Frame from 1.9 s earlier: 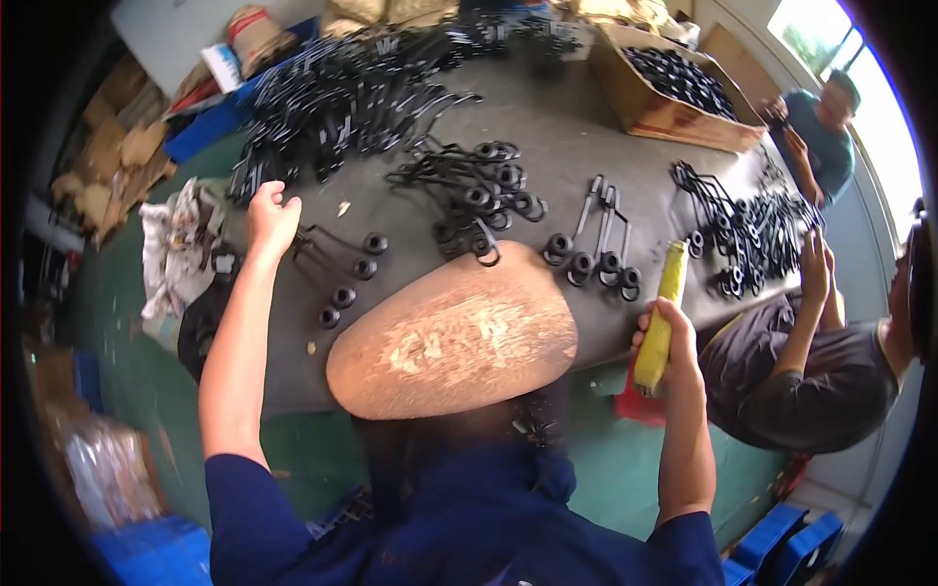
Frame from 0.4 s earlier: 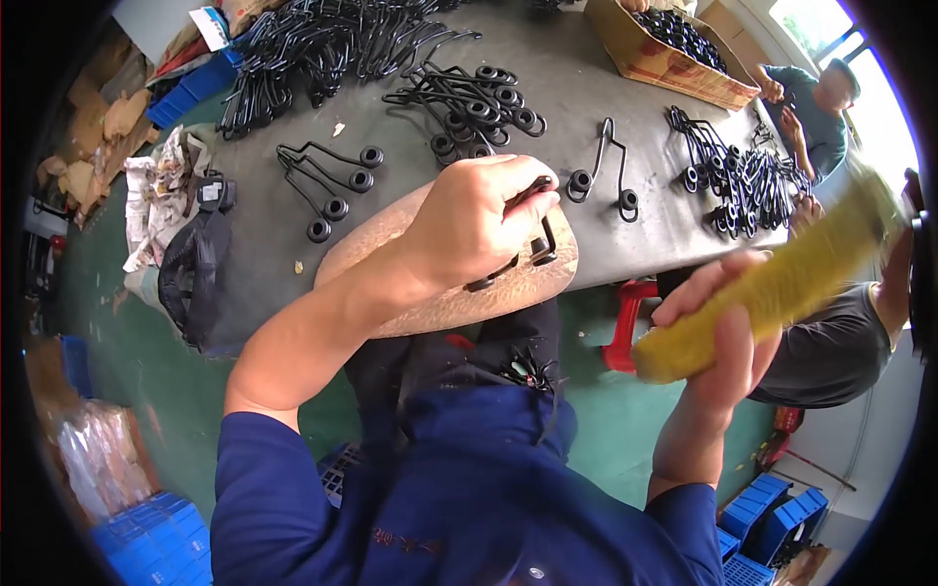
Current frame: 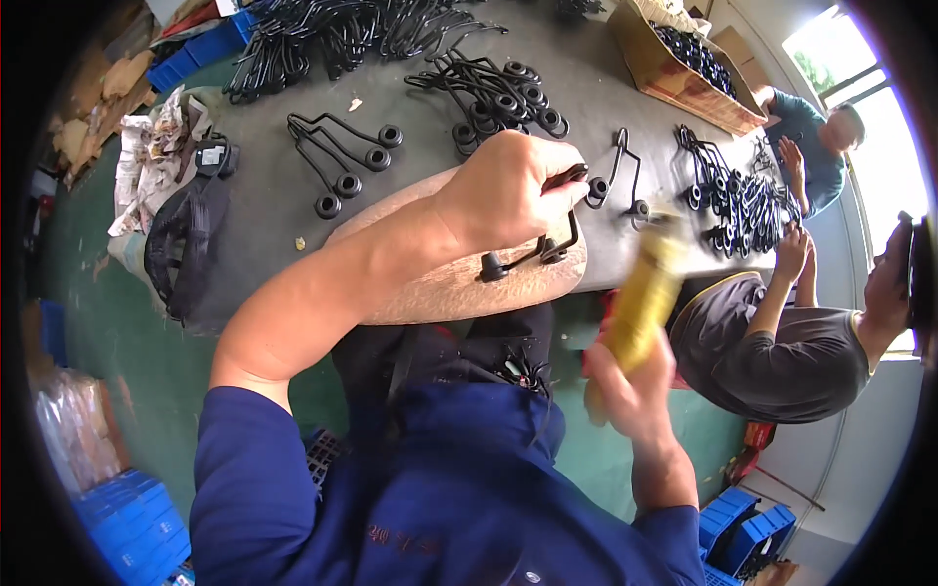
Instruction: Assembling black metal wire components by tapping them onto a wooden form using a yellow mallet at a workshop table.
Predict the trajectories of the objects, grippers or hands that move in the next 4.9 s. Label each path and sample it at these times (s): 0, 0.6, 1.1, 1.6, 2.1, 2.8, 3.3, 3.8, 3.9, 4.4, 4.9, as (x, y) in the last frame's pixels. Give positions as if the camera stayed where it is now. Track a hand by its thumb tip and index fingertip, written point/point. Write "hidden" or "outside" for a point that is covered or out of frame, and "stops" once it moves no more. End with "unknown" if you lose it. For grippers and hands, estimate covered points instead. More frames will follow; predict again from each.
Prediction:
yellow-handled mallet: (640, 308) (625, 295) (671, 268) (663, 262) (661, 256) (779, 309) (734, 376) (635, 290) (648, 276) (644, 259) (641, 255)
black wire hook with rollers: (550, 234) (518, 178) (349, 139) (347, 142) (347, 142) (347, 142) (347, 142) (347, 142) hidden hidden hidden
black wire hook with rollers: (621, 176) (621, 176) (621, 176) (621, 176) (616, 183) (551, 235) (547, 229) (513, 175) (453, 117) (330, 149) (348, 149)
left hand: (583, 184)/(568, 184) (529, 123)/(526, 129) (305, 87)/(305, 98) (548, 115)/(545, 92) (630, 165)/(610, 136) (559, 194)/(557, 193) (570, 180)/(548, 189) (514, 111)/(509, 118) (437, 40)/(441, 51) (303, 99)/(305, 110) (419, 66)/(396, 77)
right hand: (593, 348)/(602, 335) (591, 333)/(602, 309) (674, 242)/(664, 249) (664, 245)/(654, 252) (662, 237)/(649, 245) (716, 314)/(725, 278) (605, 381)/(622, 343) (607, 318)/(614, 302) (630, 282)/(633, 279) (639, 239)/(633, 247) (634, 241)/(633, 250)

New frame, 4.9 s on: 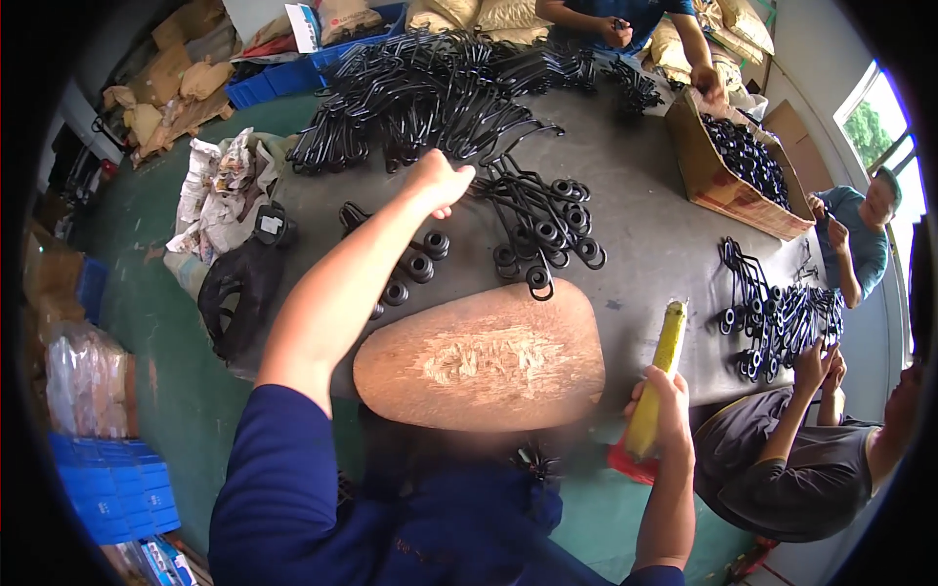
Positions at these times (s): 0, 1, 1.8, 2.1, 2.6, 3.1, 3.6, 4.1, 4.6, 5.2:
yellow-handled mallet: (657, 381) (723, 435) (536, 451) (654, 408) (662, 384) (658, 384) (655, 383) (685, 401) (644, 452) (643, 421)
black wire hook with rollers: (510, 212) (541, 383) (542, 393) (407, 318) (389, 242) (389, 245) (388, 248) (387, 251) (387, 251) hidden
black wire hook with rollers: hidden hidden hidden hidden hidden (530, 223) (548, 235) (556, 389) (540, 403) (490, 287)
left hand: (462, 171)/(441, 178) (567, 346)/(571, 335) (585, 332)/(582, 323) (418, 178)/(427, 174) (346, 196)/(345, 199) (513, 173)/(502, 178) (547, 167)/(539, 169) (584, 343)/(579, 340) (590, 350)/(575, 341) (458, 195)/(458, 185)
right hand: (651, 368)/(650, 374) (664, 449)/(680, 413) (526, 475)/(540, 461) (623, 422)/(637, 403) (657, 370)/(654, 370) (652, 372)/(649, 374) (652, 372)/(647, 374) (669, 407)/(673, 384) (587, 478)/(602, 459) (601, 440)/(615, 421)

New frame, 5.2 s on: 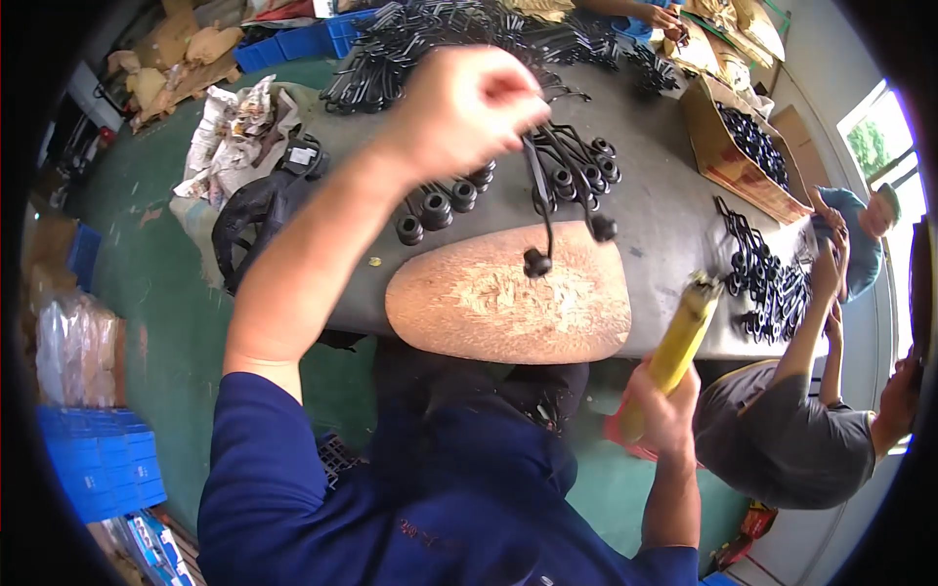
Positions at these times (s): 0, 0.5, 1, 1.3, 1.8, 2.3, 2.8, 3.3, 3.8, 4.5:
yellow-handled mallet: (671, 356) (673, 332) (671, 331) (672, 330) (671, 329) (691, 335) (645, 374) (639, 371) (599, 389) (671, 335)
black wire hook with rollers: (554, 198) (409, 188) hidden hidden hidden hidden hidden hidden hidden hidden
black wire hook with rollers: hidden hidden hidden (555, 161) (569, 159) (603, 301) (585, 295) (583, 278) (587, 302) (412, 177)
left hand: (535, 110)/(532, 105) (361, 125)/(361, 129) (520, 98)/(511, 104) (548, 122)/(525, 117) (569, 112)/(558, 116) (627, 252)/(623, 240) (614, 253)/(614, 244) (609, 231)/(600, 228) (616, 248)/(610, 244) (379, 126)/(377, 135)
right hand: (633, 374)/(644, 357) (669, 318)/(665, 325) (667, 319)/(662, 327) (666, 318)/(662, 324) (667, 317)/(662, 322) (677, 335)/(677, 325) (605, 401)/(609, 388) (606, 407)/(616, 390) (578, 426)/(589, 411) (664, 326)/(663, 330)

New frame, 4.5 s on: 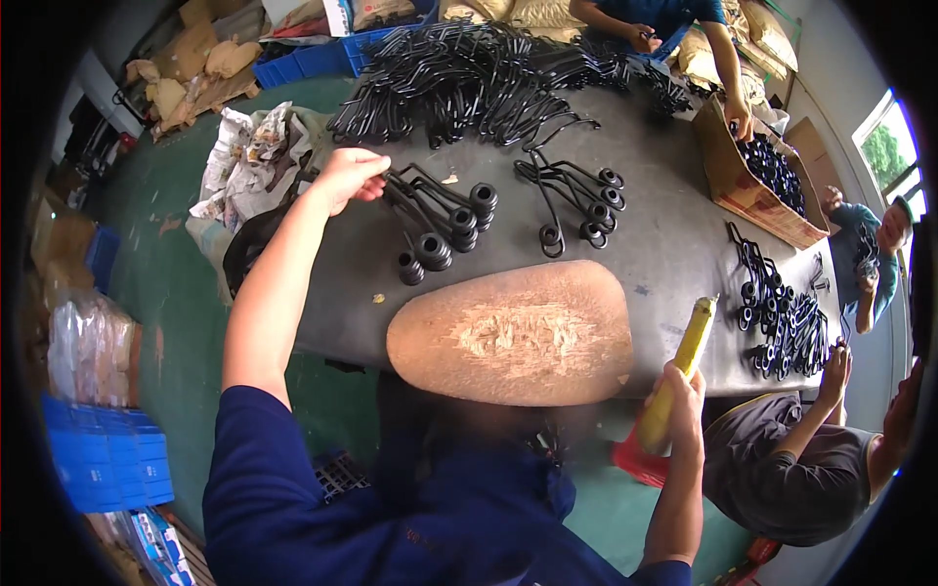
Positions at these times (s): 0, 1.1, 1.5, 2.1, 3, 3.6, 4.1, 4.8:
yellow-handled mallet: (676, 375) (679, 373) (757, 427) (666, 505) (661, 375) (663, 375) (678, 361) (674, 281)
black wire hook with rollers: hidden (606, 232) (582, 350) (586, 342) (433, 193) hidden hidden hidden
stack of black wire hooks: hidden hidden (434, 222) (434, 222) (434, 222) (439, 217) (209, 333) outside
left hand: (387, 161)/(386, 169) (629, 199)/(631, 193) (612, 312)/(609, 308) (622, 304)/(611, 299) (390, 148)/(389, 158) (407, 175)/(444, 186) (175, 299)/(201, 283) outside
right hand: (669, 366)/(668, 369) (672, 363)/(669, 365) (711, 451)/(723, 404) (577, 490)/(595, 469) (655, 362)/(655, 366) (661, 363)/(656, 366) (676, 348)/(671, 351) (654, 274)/(659, 262)

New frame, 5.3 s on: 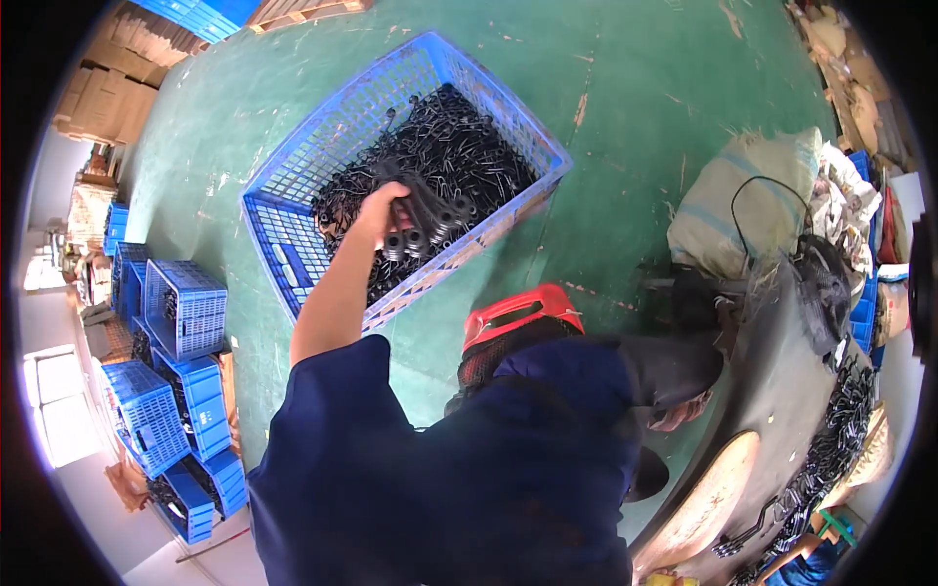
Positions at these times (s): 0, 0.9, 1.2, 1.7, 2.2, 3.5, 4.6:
yellow-handled mallet: (670, 580) (668, 576) outside outside outside outside outside
black wire hook with rollers: (751, 527) (751, 527) (751, 527) (751, 527) (749, 505) (766, 545) (707, 574)
left hand: (402, 190)/(407, 197) (333, 256)/(337, 244) (458, 255)/(465, 242) (784, 418)/(795, 419) (778, 488)/(772, 471) (782, 553)/(784, 550) outside/(717, 585)
right hand: (700, 564)/(698, 562) (685, 581)/(687, 566) (671, 582)/(671, 569) (653, 582)/(648, 578) outside/(624, 585) outside/(629, 585) outside

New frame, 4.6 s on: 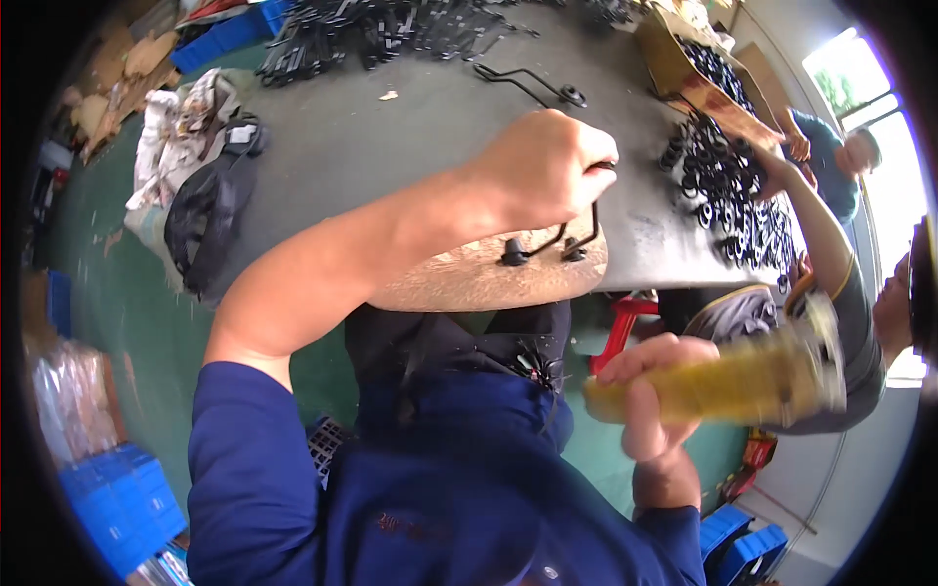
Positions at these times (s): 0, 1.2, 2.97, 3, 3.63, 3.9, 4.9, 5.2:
yellow-handled mallet: (711, 384) (639, 262) (514, 320) (510, 313) (606, 295) (734, 264) (637, 127) (628, 117)
black wire hook with rollers: (572, 223) (326, 156) (326, 156) (326, 156) (326, 156) hidden hidden hidden
black wire hook with rollers: (528, 88) (541, 96) (476, 153) (455, 137) (315, 178) hidden hidden hidden
heap of black wire hooks: (721, 183) (721, 183) (721, 183) (721, 183) (721, 183) (721, 183) (577, 101) (558, 93)
left hand: (599, 172)/(599, 166) (516, 80)/(492, 72) (507, 94)/(482, 115) (476, 75)/(455, 98) (380, 71)/(357, 55) (645, 77)/(606, 84) (540, 53)/(539, 62) (512, 44)/(510, 42)
right hand: (598, 368)/(614, 346) (623, 264)/(626, 263) (491, 350)/(489, 328) (489, 342)/(488, 319) (578, 313)/(583, 291) (711, 266)/(718, 253) (623, 117)/(620, 122) (618, 111)/(615, 112)

